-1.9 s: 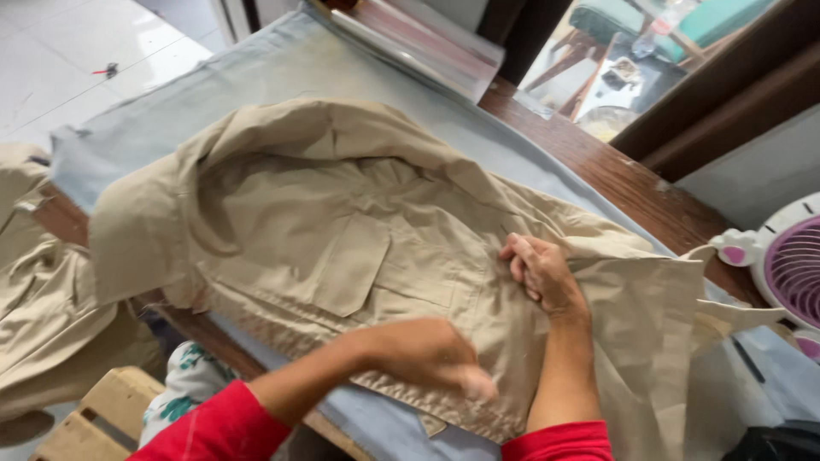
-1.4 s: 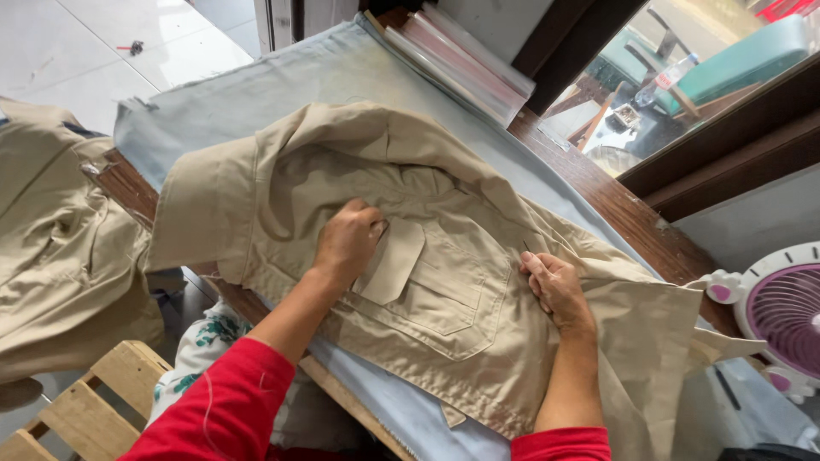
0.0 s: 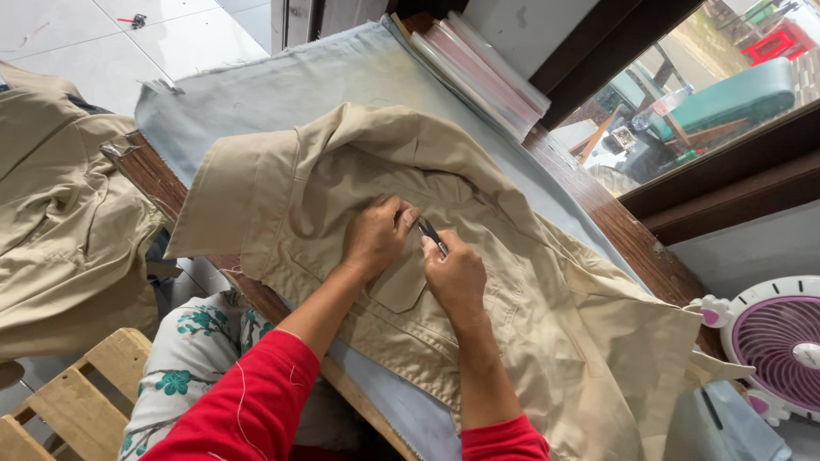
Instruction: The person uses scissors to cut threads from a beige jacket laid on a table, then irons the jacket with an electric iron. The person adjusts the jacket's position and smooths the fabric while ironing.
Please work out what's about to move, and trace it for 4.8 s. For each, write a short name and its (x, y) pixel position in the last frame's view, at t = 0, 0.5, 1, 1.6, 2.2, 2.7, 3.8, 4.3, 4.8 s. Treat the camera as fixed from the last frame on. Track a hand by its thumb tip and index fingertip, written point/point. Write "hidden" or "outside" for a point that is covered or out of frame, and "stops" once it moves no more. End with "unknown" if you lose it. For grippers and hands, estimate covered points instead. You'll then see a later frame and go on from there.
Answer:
beige jacket: (448, 275) (444, 275) (449, 279) (439, 283) (439, 284) (441, 284) (405, 238) (383, 229) (437, 273)
small black thread scissors: (433, 236) (430, 235) (444, 225) (386, 293) (395, 288) (399, 290) (317, 245) (306, 242) (318, 263)
left hand: (410, 212)/(408, 211) (411, 215)/(409, 214) (403, 302)/(393, 326) (340, 246)/(347, 237) (195, 274)/(192, 257) (254, 261)/(243, 263) (273, 259)/(278, 253) (270, 262)/(276, 255) (264, 260)/(266, 249)
right hand: (426, 241)/(432, 244) (425, 238)/(430, 246) (434, 228)/(437, 236) (382, 296)/(377, 288) (380, 293)/(370, 315) (383, 295)/(374, 315) (288, 268)/(295, 270) (289, 273)/(298, 278) (302, 274)/(309, 273)

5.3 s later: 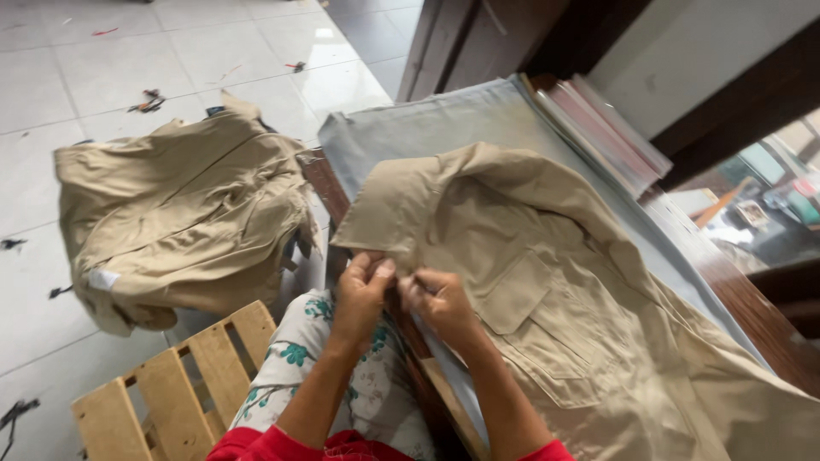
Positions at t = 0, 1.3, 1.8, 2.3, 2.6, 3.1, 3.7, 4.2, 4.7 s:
beige jacket: (564, 307) (538, 281) (521, 272) (528, 260) (543, 241) (543, 285) (534, 273) (536, 282) (541, 302)
small black thread scissors: hidden (582, 196) (580, 197) (571, 192) (598, 195) (647, 221) (570, 199) (564, 197) (575, 194)
left hand: (393, 261)/(394, 249) (510, 169)/(529, 162) (503, 194)/(513, 180) (510, 162)/(509, 163) (512, 145)/(510, 208) (529, 206)/(533, 198) (480, 197)/(480, 192) (483, 198)/(477, 197) (464, 288)/(469, 276)
right hand: (404, 281)/(402, 289) (560, 190)/(557, 192) (555, 189)/(549, 191) (555, 183)/(542, 189) (592, 182)/(561, 182) (632, 210)/(614, 208) (548, 198)/(536, 206) (543, 197)/(532, 204) (552, 199)/(543, 206)

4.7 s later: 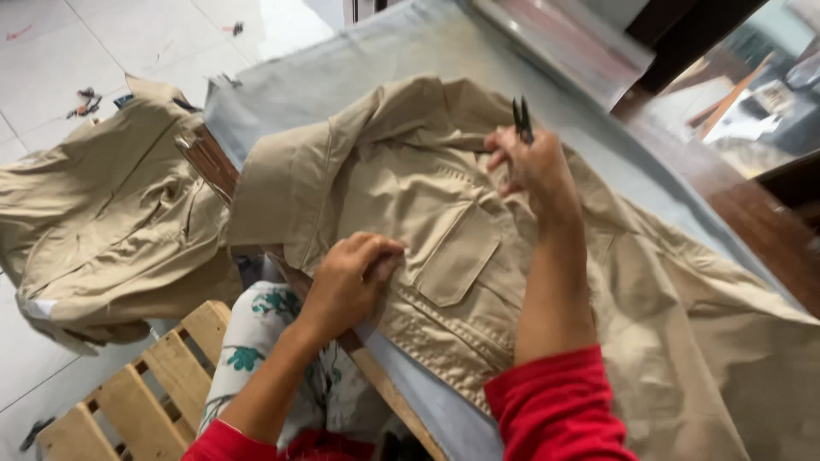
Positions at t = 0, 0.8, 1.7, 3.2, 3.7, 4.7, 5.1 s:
beige jacket: (493, 262) (518, 291) (518, 275) hidden (498, 257) (499, 253) (495, 261)
small black thread scissors: (523, 122) (557, 229) (551, 240) outside (607, 368) (664, 396) (638, 299)
left hand: (397, 263)/(401, 248) (436, 223)/(441, 219) (497, 228)/(503, 199) unknown
right hand: (495, 133)/(489, 144) (531, 220)/(509, 234) (541, 220)/(525, 211) outside (579, 365)/(572, 353) (657, 410)/(663, 396) outside

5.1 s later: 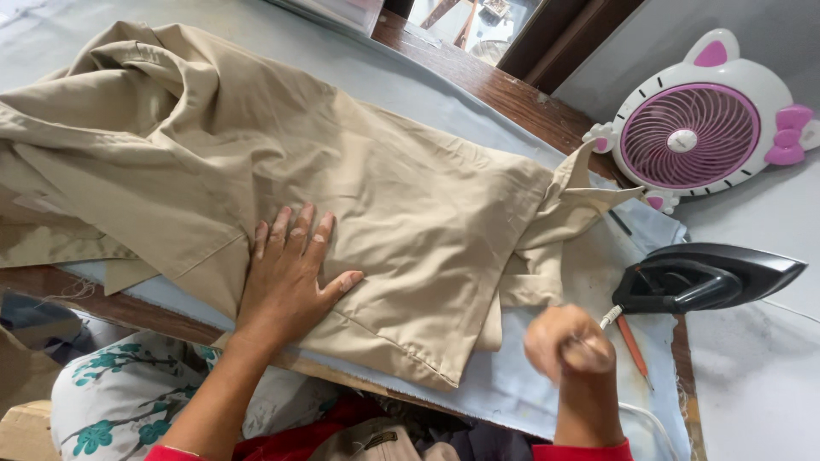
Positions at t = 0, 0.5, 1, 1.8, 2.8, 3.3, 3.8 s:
beige jacket: (314, 199) (296, 197) (304, 187) (297, 191) (311, 191) (310, 198) (328, 190)
small black thread scissors: (441, 185) (378, 95) (413, 89) (391, 67) (448, 213) (476, 282) (498, 216)
left hand: (360, 277)/(330, 217) (357, 274)/(330, 220) (357, 275)/(330, 225) (354, 272)/(330, 226) outside (25, 254)/outside (8, 166)/outside
right hand: (542, 335)/(541, 352) (360, 112)/(365, 109) (391, 103)/(392, 105) (363, 72)/(360, 78) (616, 112)/(615, 117) (464, 293)/(462, 262) (489, 230)/(491, 216)

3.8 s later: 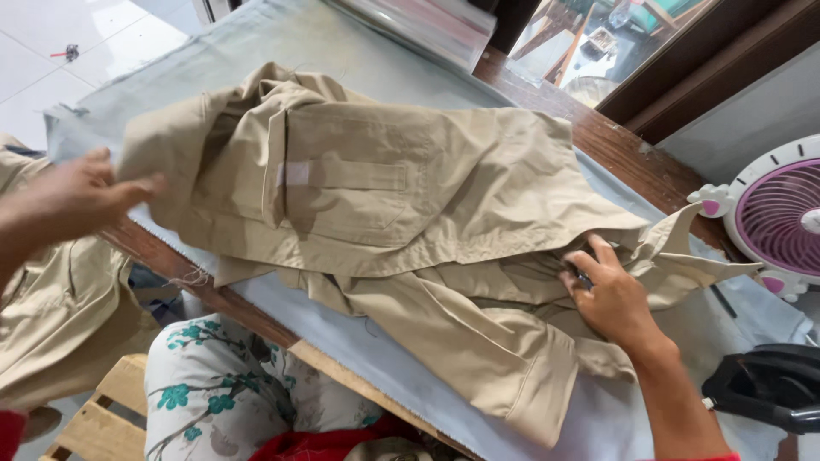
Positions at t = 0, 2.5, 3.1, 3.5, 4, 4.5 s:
beige jacket: (410, 224) (390, 175) (404, 185) (413, 182) (424, 192) (424, 192)
small black thread scissors: (577, 271) (674, 375) (640, 255) (676, 250) (695, 240) (616, 425)
left hand: (166, 176)/(142, 179) (270, 154)/(277, 143) (405, 159)/(405, 143) (485, 236)/(480, 193) (513, 288)/(519, 245) (519, 288)/(516, 249)
right hand: (564, 284)/(569, 270) (652, 364)/(641, 357) (633, 257)/(638, 261) (656, 247)/(651, 262) (671, 229)/(662, 231) (599, 418)/(586, 404)

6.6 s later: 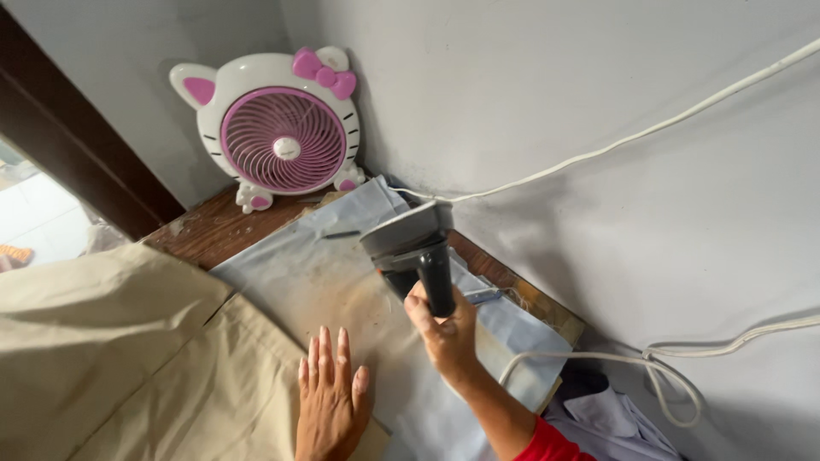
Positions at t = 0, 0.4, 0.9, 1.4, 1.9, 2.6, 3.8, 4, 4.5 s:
beige jacket: (147, 365) (147, 365) outside outside outside outside outside outside outside
black electric iron: (413, 254) (327, 354) outside outside outside outside outside outside outside
left hand: (362, 374)/(343, 335) outside outside outside outside outside outside outside outside
right hand: (411, 300)/(418, 313) (326, 360)/(343, 342) outside outside outside outside outside outside outside

